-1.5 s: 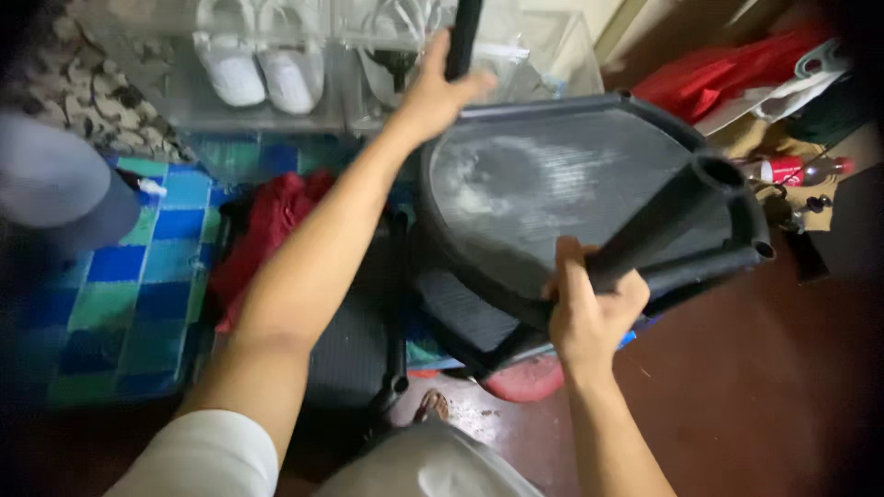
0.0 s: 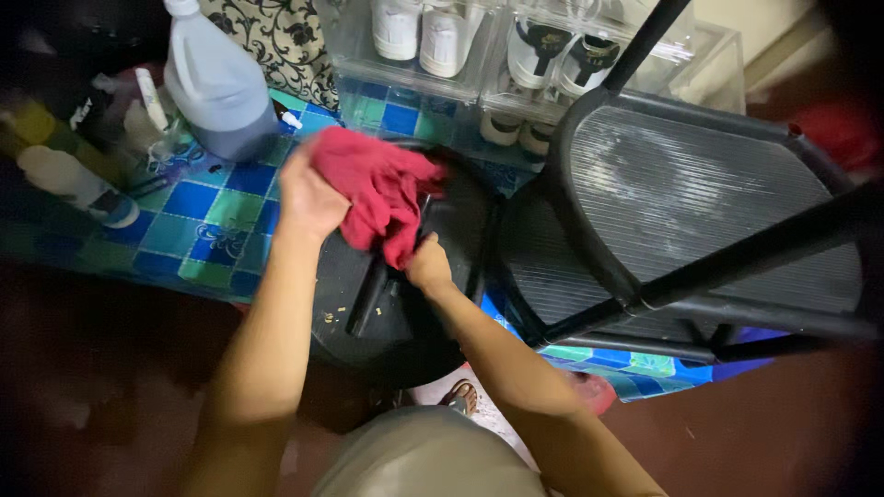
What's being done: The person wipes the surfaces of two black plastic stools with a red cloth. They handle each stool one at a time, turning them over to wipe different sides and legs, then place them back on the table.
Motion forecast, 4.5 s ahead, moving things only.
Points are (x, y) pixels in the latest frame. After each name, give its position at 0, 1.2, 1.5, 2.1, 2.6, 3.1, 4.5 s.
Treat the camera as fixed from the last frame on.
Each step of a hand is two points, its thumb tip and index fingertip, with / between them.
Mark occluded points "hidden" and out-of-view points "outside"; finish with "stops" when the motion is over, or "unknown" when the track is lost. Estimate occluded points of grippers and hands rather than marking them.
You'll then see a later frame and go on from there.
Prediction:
red cloth: (376, 191) (479, 222) (422, 272) (380, 169) stops
black plastic tube leg: (418, 232) (523, 176) (536, 199) outside outside outside outside
left hand: (317, 145)/(343, 139) (486, 235)/(470, 197) (461, 245)/(453, 221) (431, 232)/(408, 216) outside outside outside/(838, 5)
right hand: (406, 245)/(425, 242) (531, 188)/(483, 188) (482, 193)/(475, 221) outside outside (859, 24)/(851, 21) (735, 74)/(730, 83)

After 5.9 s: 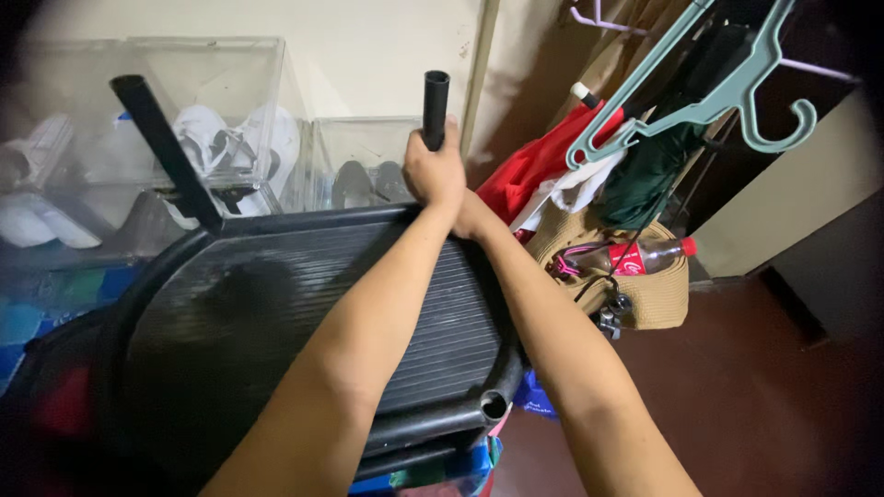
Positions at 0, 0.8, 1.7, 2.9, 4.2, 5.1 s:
red cloth: (58, 407) (58, 407) (58, 407) (58, 407) (63, 419) (73, 389)
black plastic tube leg: hidden hidden hidden hidden (226, 408) (161, 387)
left hand: (452, 119)/(441, 139) (448, 124)/(433, 135) (421, 164)/(394, 131) (77, 449)/(82, 409) outside/(1, 413) outside/(8, 385)
right hand: (427, 215)/(424, 196) (427, 211)/(430, 206) (446, 210)/(446, 196) outside (210, 392)/(226, 390) (157, 360)/(131, 362)

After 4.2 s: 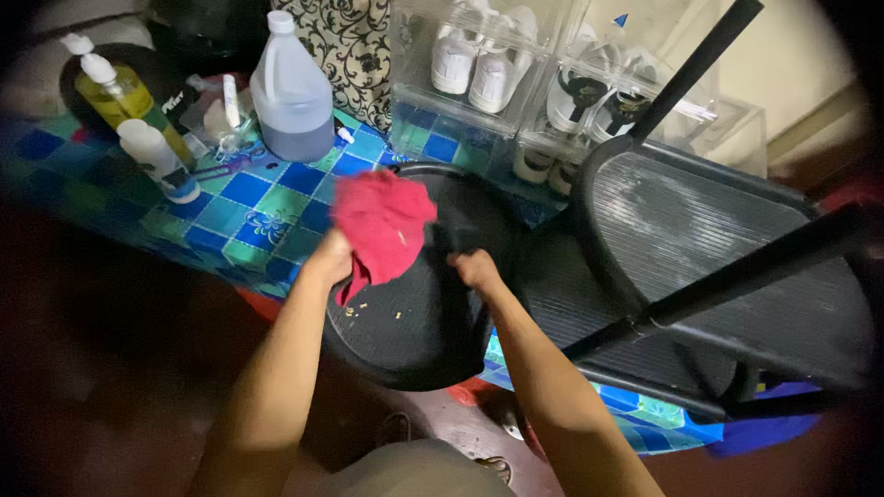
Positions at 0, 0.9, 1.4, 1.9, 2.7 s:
red cloth: (380, 225) (415, 209) (439, 278) (442, 266) (456, 274)
black plastic tube leg: (453, 276) (499, 236) (479, 216) (490, 222) (442, 252)
left hand: (360, 207)/(380, 201) (398, 194)/(417, 185) (448, 214)/(446, 240) (438, 202)/(450, 228) (469, 246)/(461, 247)
right hand: (453, 259)/(459, 264) (513, 216)/(487, 208) (464, 240)/(460, 233) (466, 243)/(467, 239) (447, 311)/(480, 255)

